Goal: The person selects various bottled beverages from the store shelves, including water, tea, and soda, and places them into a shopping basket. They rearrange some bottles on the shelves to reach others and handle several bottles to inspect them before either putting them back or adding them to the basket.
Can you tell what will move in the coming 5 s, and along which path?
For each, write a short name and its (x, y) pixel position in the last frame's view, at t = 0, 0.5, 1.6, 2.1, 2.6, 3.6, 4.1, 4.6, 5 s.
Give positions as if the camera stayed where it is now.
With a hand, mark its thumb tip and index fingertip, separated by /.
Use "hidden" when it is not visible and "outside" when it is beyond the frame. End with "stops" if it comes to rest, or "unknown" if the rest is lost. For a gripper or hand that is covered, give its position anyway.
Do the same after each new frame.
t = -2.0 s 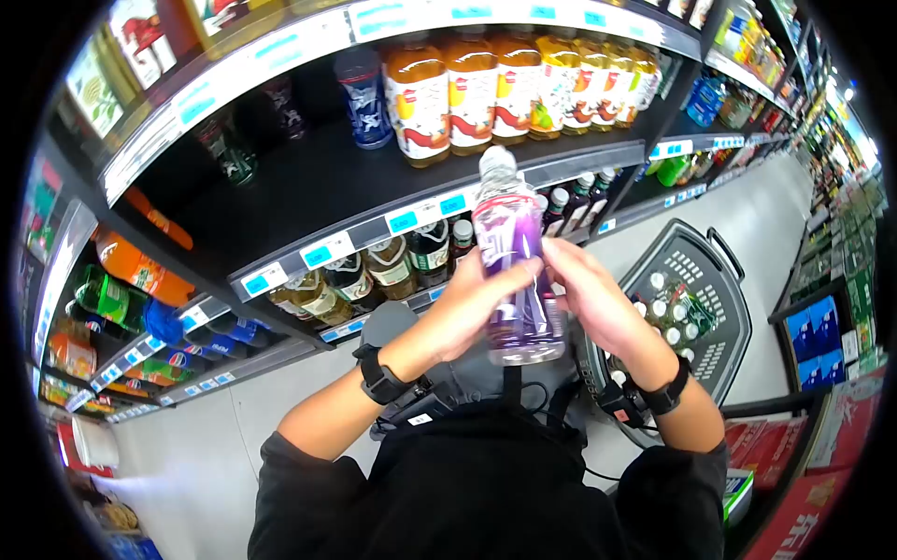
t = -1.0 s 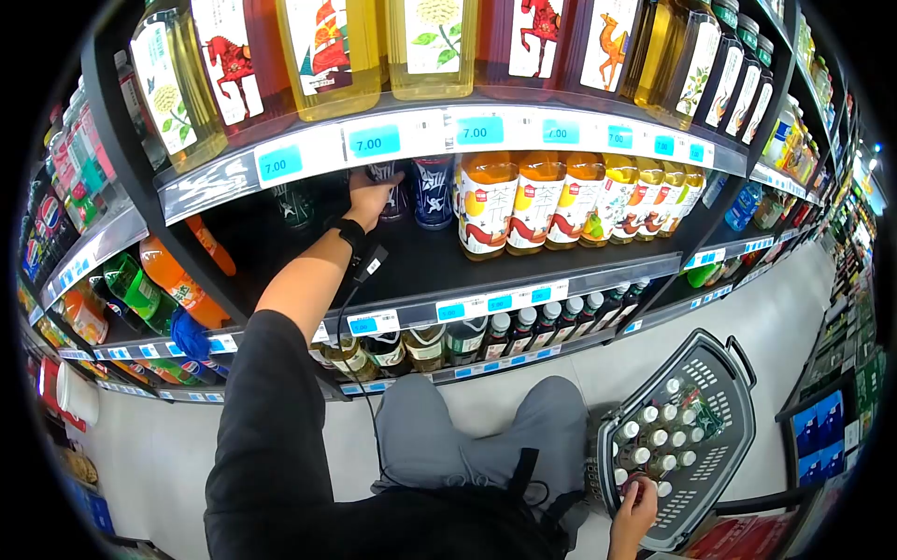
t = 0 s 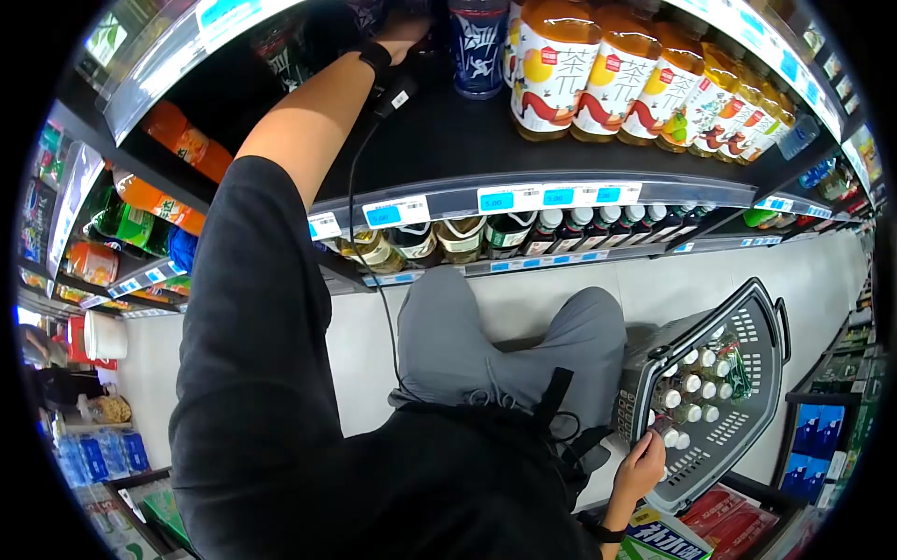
purple drink bottle with white cap: hidden hidden hidden hidden (751, 406) (396, 150) (403, 56) (423, 48) (421, 32)
left hand: (425, 19)/(430, 17) (421, 119)/(414, 99) (400, 149)/(378, 130) (399, 148)/(376, 132) (401, 144)/(385, 122) (409, 153)/(419, 151) (414, 36)/(404, 20) (436, 33)/(419, 15) (442, 58)/(437, 58)
right hand: (649, 433)/(649, 428) (649, 431)/(649, 428) (679, 378)/(697, 368) (691, 378)/(708, 372) (788, 401)/(787, 406) (733, 402)/(743, 386) (686, 433)/(689, 430) (663, 443)/(664, 442) (657, 440)/(658, 442)

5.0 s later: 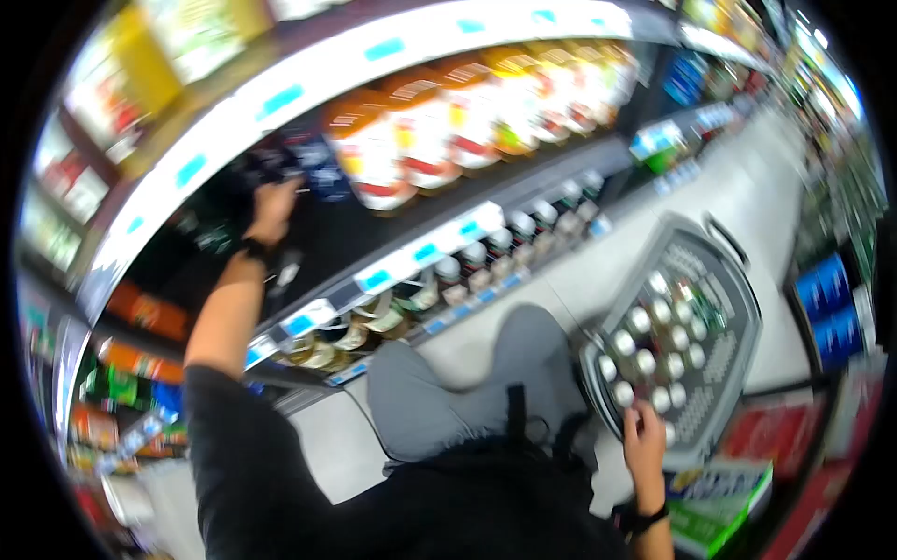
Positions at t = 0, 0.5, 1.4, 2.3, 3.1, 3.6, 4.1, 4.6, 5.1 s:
green drink bottle with white cap: (705, 308) (705, 308) (692, 304) (688, 314) (306, 367) (226, 226) (253, 208) (259, 201) (232, 203)
left hand: (302, 176)/(299, 177) (359, 249)/(352, 222) (363, 252)/(345, 227) (358, 256)/(337, 230) (314, 318)/(346, 300) (233, 203)/(212, 202) (248, 180)/(241, 171) (253, 175)/(240, 169) (232, 179)/(202, 179)
right hand: (630, 411)/(634, 412) (675, 352)/(679, 350) (691, 316)/(705, 296) (686, 331)/(701, 306) (554, 406)/(556, 384) (662, 393)/(664, 391) (650, 401)/(649, 410) (653, 401)/(650, 414) (646, 404)/(645, 416)

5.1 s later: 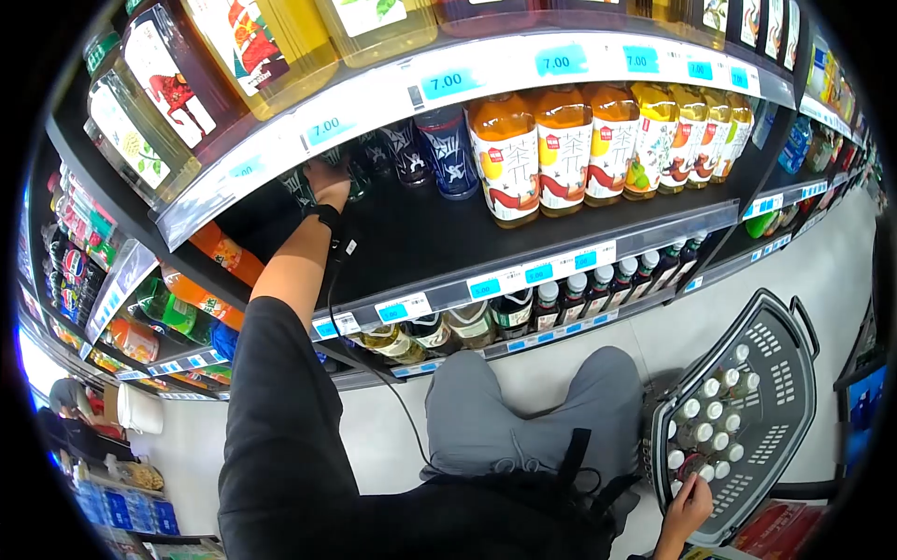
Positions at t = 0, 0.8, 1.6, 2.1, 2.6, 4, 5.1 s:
green drink bottle with white cap: (343, 175) (344, 160) (361, 167) (375, 173) (375, 173) hidden hidden
green drink bottle with white cap: hidden hidden hidden (737, 394) (771, 389) (330, 199) (334, 174)
left hand: (348, 152)/(316, 144) (363, 163)/(362, 156) (449, 241)/(440, 215) (445, 240)/(434, 215) (445, 242)/(436, 216) (347, 191)/(328, 174) (402, 224)/(400, 216)
right hand: (696, 472)/(691, 484) (694, 471)/(691, 475) (745, 401)/(756, 387) (735, 387)/(749, 377) (789, 373)/(801, 371) (731, 456)/(731, 452) (752, 450)/(753, 452)

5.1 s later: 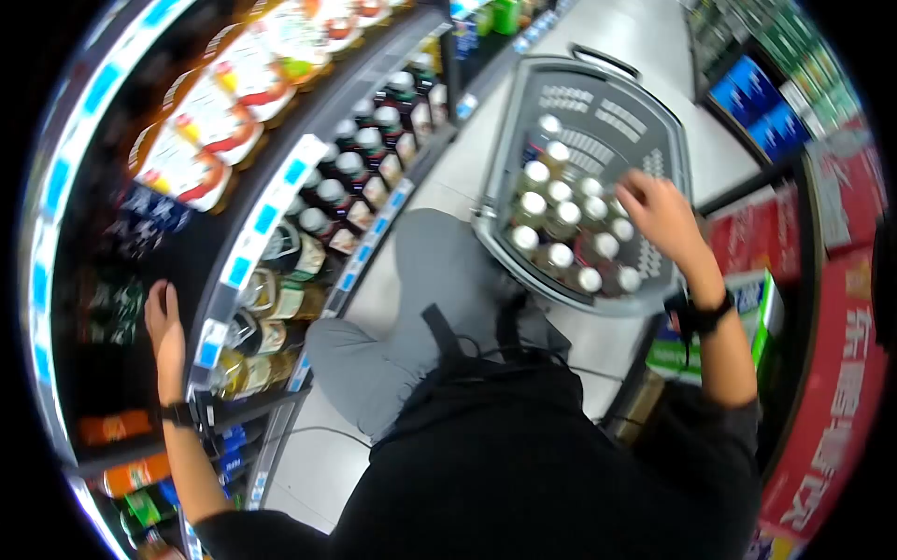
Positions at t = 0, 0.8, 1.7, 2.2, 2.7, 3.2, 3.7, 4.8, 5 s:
green drink bottle with white cap: hidden (588, 188) (610, 134) (320, 268) (118, 363) (112, 348) stops
green drink bottle with white cap: hidden hidden hidden hidden hidden hidden hidden (604, 121) (468, 264)
left hand: (164, 285)/(163, 280) (170, 290)/(163, 283) (194, 300)/(184, 285) (335, 323)/(260, 290) (110, 351)/(104, 355) (110, 336)/(97, 340) (139, 355)/(128, 350) (358, 336)/(340, 324) (441, 340)/(382, 302)
right hand: (621, 191)/(627, 192) (591, 181)/(602, 172) (624, 101)/(639, 88) (467, 278)/(448, 182) (583, 162)/(575, 162) (619, 175)/(618, 180) (628, 171)/(631, 168) (642, 100)/(663, 93) (633, 229)/(645, 154)

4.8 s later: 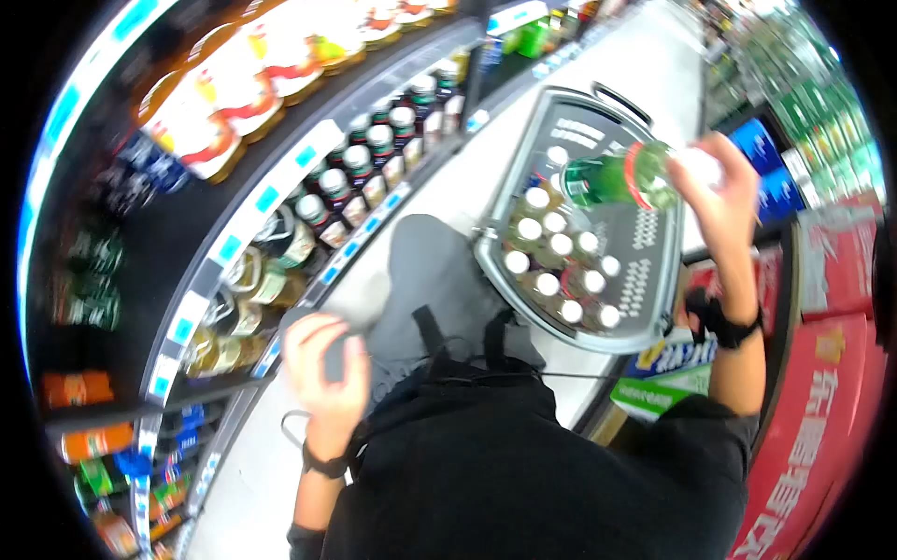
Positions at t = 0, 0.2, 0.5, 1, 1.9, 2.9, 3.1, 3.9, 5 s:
green drink bottle with white cap: (634, 176) (509, 295) (322, 285) (102, 274) (95, 260) (95, 268) stops
green drink bottle with white cap: hidden hidden hidden hidden hidden (581, 248) (592, 235) (225, 298) (81, 323)
left hand: (354, 339)/(340, 325) (446, 357)/(402, 314) (286, 350)/(231, 317) (101, 272)/(88, 275) (111, 274)/(92, 255) (270, 364)/(267, 355) (274, 362)/(270, 352) (253, 355)/(198, 328) (97, 321)/(79, 325)
right hand: (669, 163)/(688, 160) (662, 291)/(676, 223) (562, 329)/(560, 252) (589, 250)/(587, 248) (584, 244)/(590, 247) (580, 246)/(592, 229) (602, 217)/(614, 207) (571, 348)/(558, 245) (607, 216)/(607, 215)

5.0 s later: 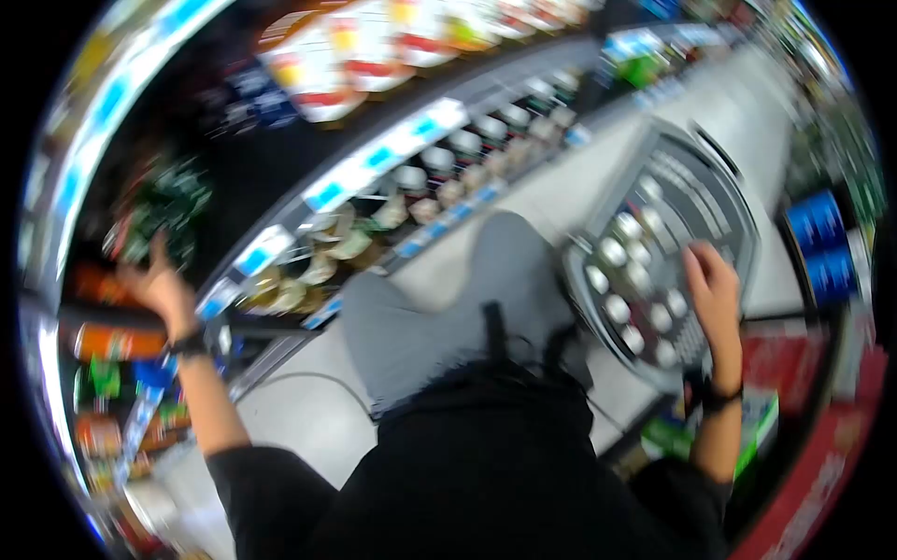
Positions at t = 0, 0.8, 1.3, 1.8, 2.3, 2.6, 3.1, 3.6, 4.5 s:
purple drink bottle with white cap: hidden (630, 278) (655, 270) (581, 344) (201, 161) (191, 154) (201, 133) (213, 128) (193, 125)
left hand: (163, 229)/(140, 228) (338, 321)/(332, 311) (344, 317)/(337, 307) (512, 330)/(498, 268) (232, 171)/(190, 157) (214, 146)/(183, 146) (210, 133)/(187, 141) (226, 117)/(213, 130) (214, 121)/(204, 120)
right hand: (691, 254)/(690, 253) (626, 275)/(641, 262) (683, 242)/(697, 233) (645, 372)/(702, 285) (679, 296)/(688, 266) (672, 304)/(674, 295) (645, 308)/(645, 309) (635, 323)/(636, 324) (627, 327)/(628, 329)

